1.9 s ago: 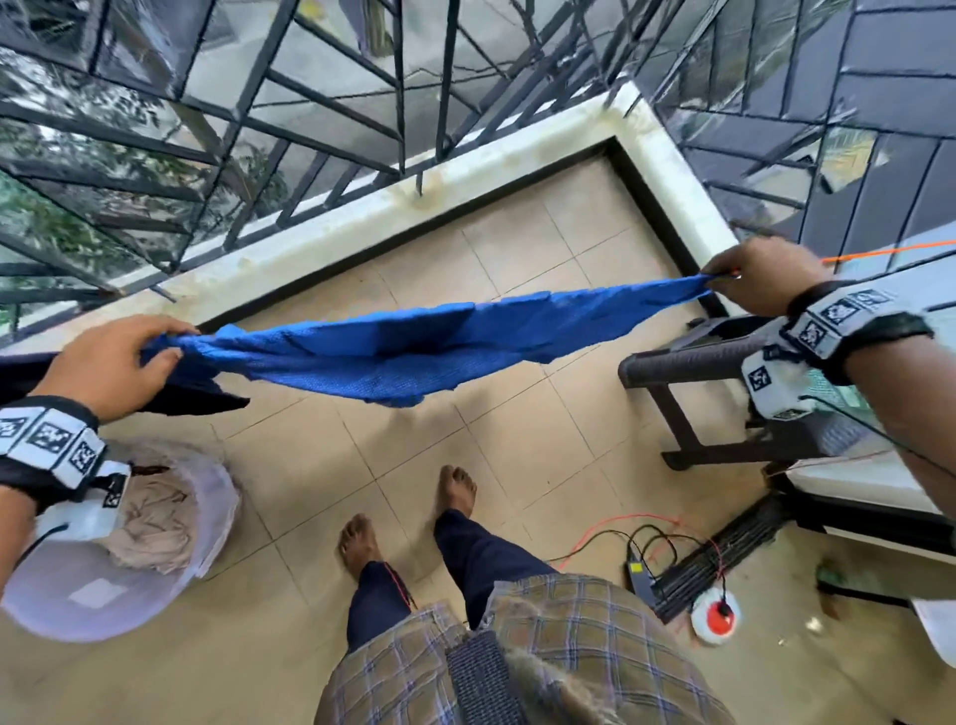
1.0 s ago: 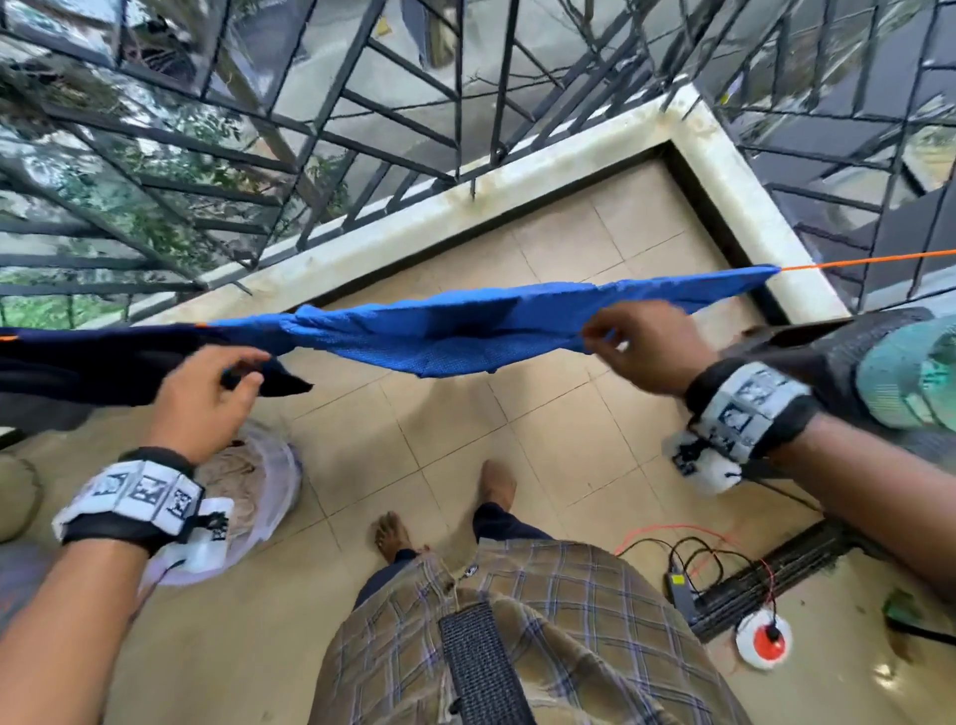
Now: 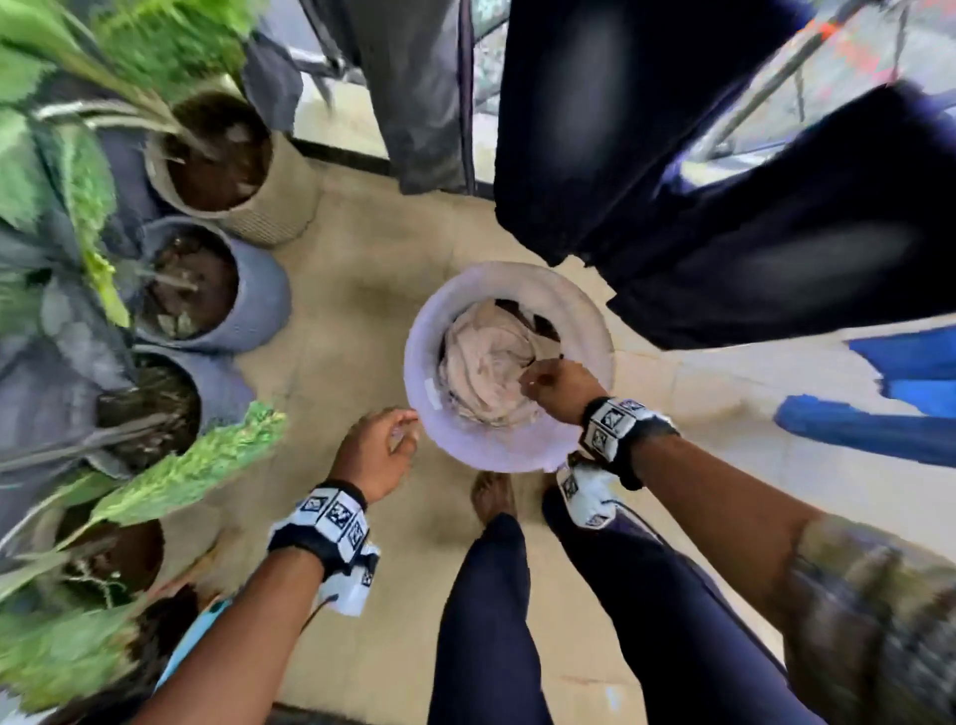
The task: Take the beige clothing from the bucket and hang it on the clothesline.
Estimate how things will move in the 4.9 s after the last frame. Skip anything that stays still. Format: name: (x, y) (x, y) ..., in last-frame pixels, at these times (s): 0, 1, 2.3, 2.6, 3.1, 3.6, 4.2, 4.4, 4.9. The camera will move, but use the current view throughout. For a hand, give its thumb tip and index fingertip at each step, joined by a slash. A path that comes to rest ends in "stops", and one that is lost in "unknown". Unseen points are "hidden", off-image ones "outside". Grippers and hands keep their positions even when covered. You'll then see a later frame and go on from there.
beige clothing: (485, 363) (479, 375) (552, 366) (534, 394) (500, 382) (557, 347) hidden hidden outside
left hand: (412, 439)/(416, 425) (420, 408)/(416, 359) (403, 410)/(397, 416) (409, 394)/(411, 400) (481, 320)/(485, 334) (226, 47)/outside outside/(756, 497) (798, 544)/(903, 516) unknown
right hand: (522, 390)/(518, 390) (487, 368)/(497, 375) (730, 319)/(715, 342) (673, 320)/(664, 329) (481, 436)/(494, 394) (786, 281)/(753, 231) unknown

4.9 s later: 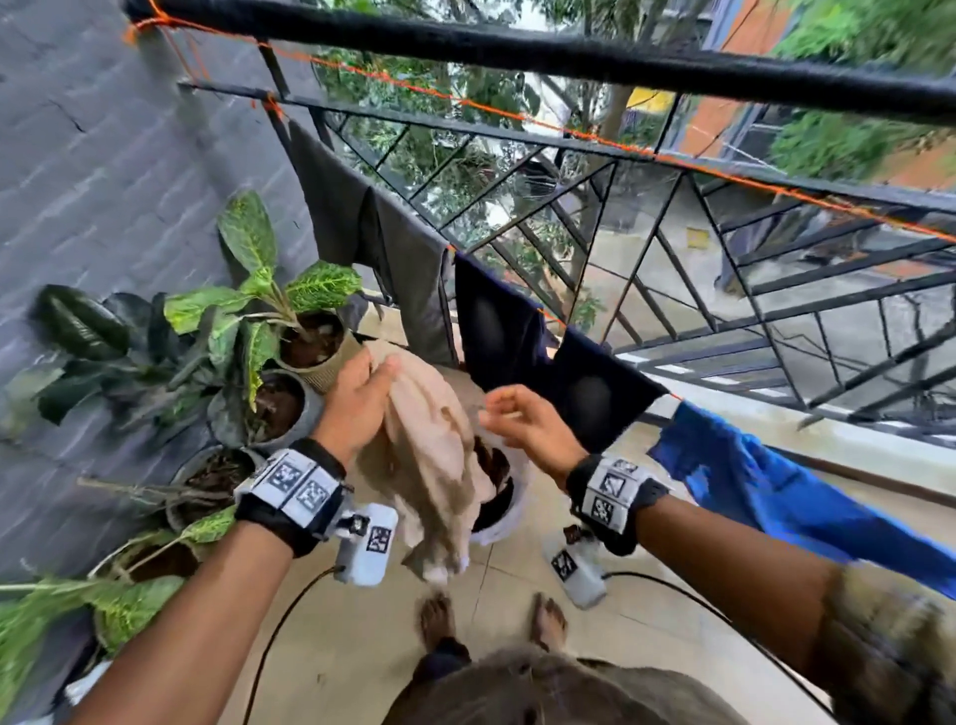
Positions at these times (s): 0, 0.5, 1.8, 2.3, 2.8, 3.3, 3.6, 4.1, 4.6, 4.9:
beige clothing: (426, 456) (403, 393) (424, 402) (414, 411) (443, 406) (433, 426) (431, 410) (466, 425) (481, 424) (463, 420)
left hand: (394, 360)/(407, 355) (354, 304)/(364, 312) (296, 338)/(309, 347) (306, 324)/(315, 342) (466, 461)/(458, 409) (403, 390)/(433, 383) (389, 364)/(421, 355) (388, 405)/(387, 412) (461, 439)/(458, 389) (419, 376)/(421, 390)
right hand: (480, 421)/(484, 406) (446, 403)/(450, 408) (538, 326)/(531, 340) (521, 354)/(537, 385) (440, 340)/(458, 366) (476, 457)/(477, 423) (478, 419)/(470, 427) (509, 348)/(516, 372) (472, 326)/(485, 362) (464, 332)/(495, 357)

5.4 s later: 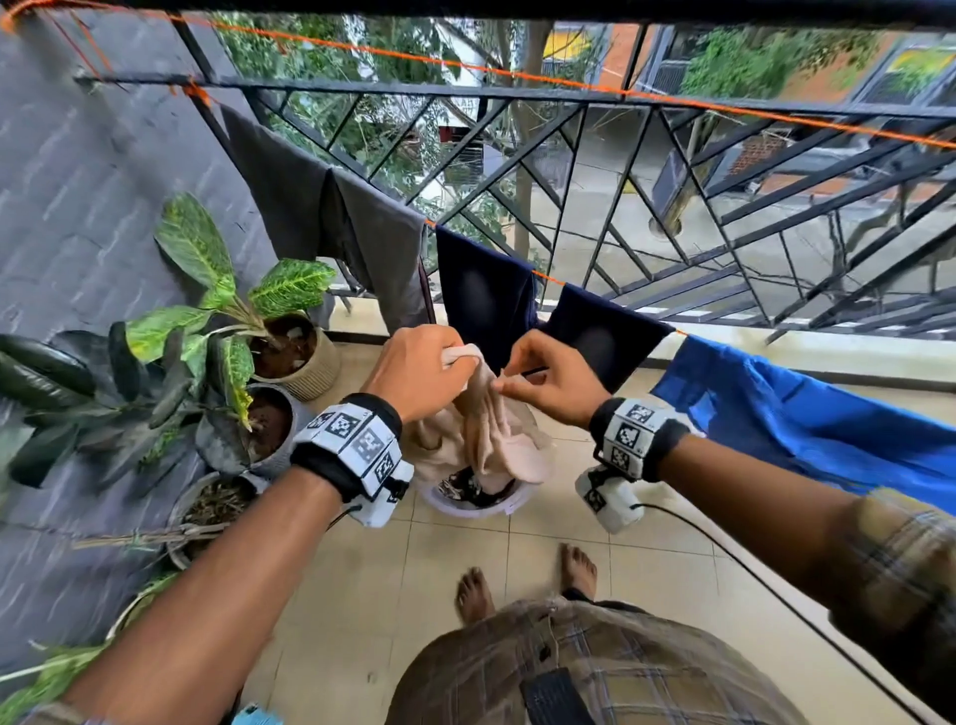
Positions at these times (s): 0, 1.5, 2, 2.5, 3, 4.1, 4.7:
beige clothing: (481, 426) (465, 391) (594, 424) outside outside outside outside
left hand: (471, 356)/(453, 374) (384, 282)/(352, 326) (576, 332)/(553, 343) outside/(954, 570) outside outside outside
right hand: (492, 387)/(514, 371) (546, 311)/(540, 297) (768, 357)/(735, 362) outside outside outside outside

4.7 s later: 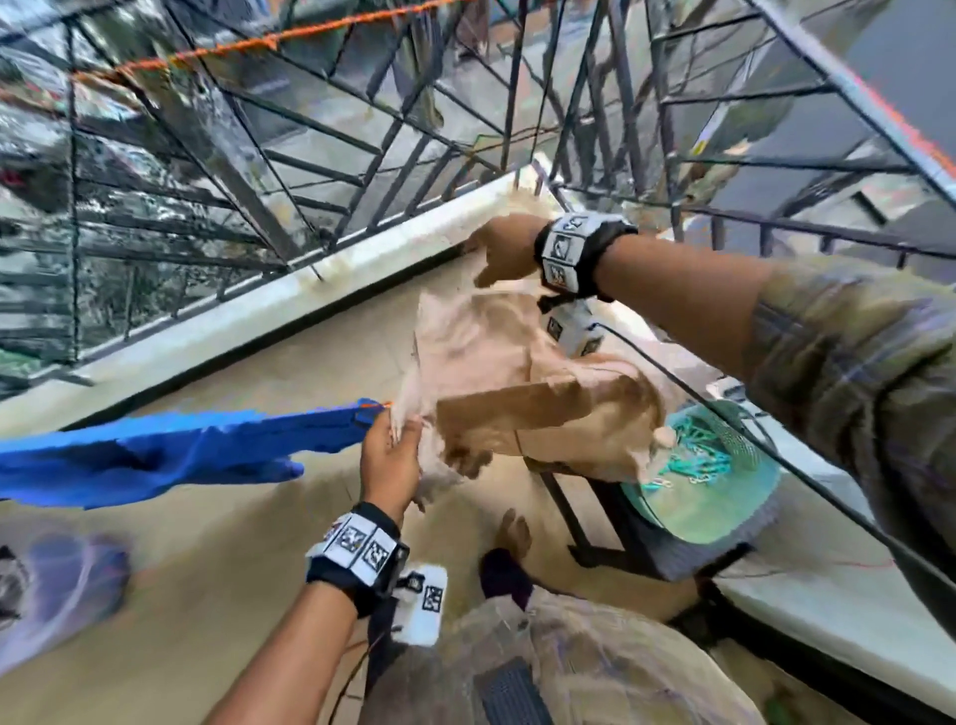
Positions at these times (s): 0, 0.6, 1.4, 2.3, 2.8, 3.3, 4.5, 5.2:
beige clothing: (523, 389) (535, 406) (651, 351) (594, 408) (670, 381) (622, 393) (611, 397) (637, 389)
left hand: (416, 411)/(406, 404) (414, 396)/(403, 385) (414, 401)/(412, 398) (424, 415)/(391, 375) (415, 406)/(415, 387) (408, 415)/(417, 388) (401, 386)/(403, 388) (391, 382)/(393, 387)
right hand: (474, 281)/(469, 248) (657, 440)/(693, 390) (855, 149)/(877, 144) (729, 380)/(751, 369) outside (853, 228)/(873, 231) (891, 338)/(876, 344) outside

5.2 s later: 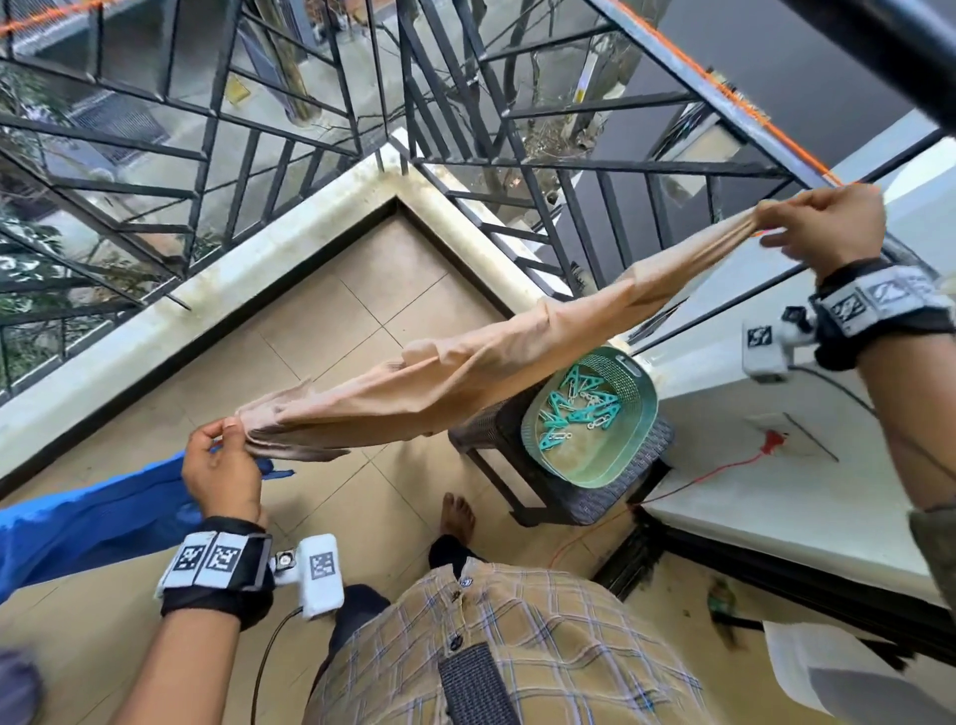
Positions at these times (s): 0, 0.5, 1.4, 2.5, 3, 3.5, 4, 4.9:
beige clothing: (485, 363) (477, 374) (493, 354) (477, 365) (456, 337) (419, 349) (423, 389) (425, 400)
left hand: (233, 415)/(237, 420) (257, 425)/(259, 423) (244, 430)/(252, 425) (271, 388)/(268, 379) (232, 337)/(232, 324) (224, 311)/(235, 314) (244, 328)/(246, 323) (291, 455)/(297, 449)
right hand: (765, 201)/(769, 220) (699, 247)/(706, 234) (752, 218)/(745, 222) (564, 278)/(563, 278) (457, 450)/(464, 424) (392, 422)/(395, 426) (461, 440)/(471, 438) (455, 439)/(462, 406)

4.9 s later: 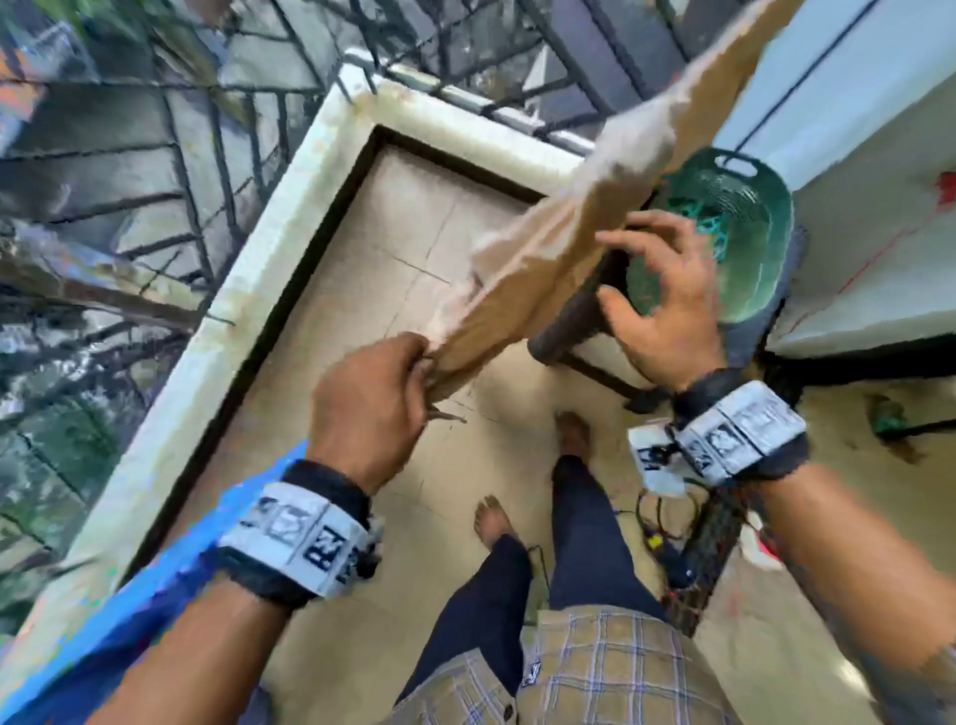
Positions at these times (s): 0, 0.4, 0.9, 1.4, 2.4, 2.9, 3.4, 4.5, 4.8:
beige clothing: (560, 247) (514, 267) (529, 242) (505, 291) (436, 264) (531, 249) (526, 213) (605, 209) (608, 200)
left hand: (427, 369)/(428, 366) (477, 446)/(478, 411) (476, 434)/(481, 416) (475, 468)/(472, 433) (423, 318)/(423, 321) (444, 329)/(449, 376) (434, 316)/(442, 349) (374, 387)/(381, 380) (401, 355)/(396, 339)
right hand: (608, 288)/(604, 242) (554, 240)/(574, 255) (421, 255)/(433, 247) (471, 287)/(474, 297) (483, 204)/(447, 256) (600, 197)/(622, 191) (560, 108)/(574, 108) outside outside

